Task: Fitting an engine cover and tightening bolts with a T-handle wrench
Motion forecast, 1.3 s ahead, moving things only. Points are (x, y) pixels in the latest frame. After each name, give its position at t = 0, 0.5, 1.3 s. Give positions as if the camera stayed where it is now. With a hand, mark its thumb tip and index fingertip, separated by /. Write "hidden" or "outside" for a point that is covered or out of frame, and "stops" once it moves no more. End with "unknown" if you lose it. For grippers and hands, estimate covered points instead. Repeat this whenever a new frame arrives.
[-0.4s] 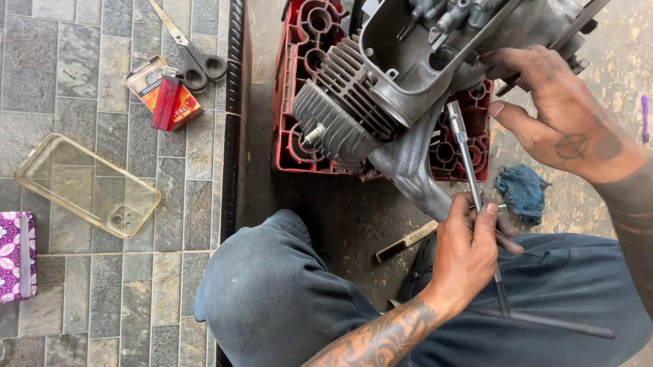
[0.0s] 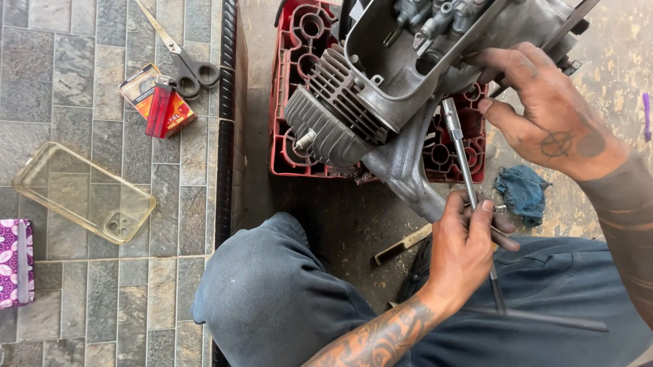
T-handle socket wrench: (480, 225) (506, 211) (606, 186)
left hand: (486, 201)/(488, 215) (521, 193)/(519, 199) (622, 164)/(620, 150)
right hand: (482, 104)/(478, 59) outside/(638, 211) (637, 281)/(636, 249)

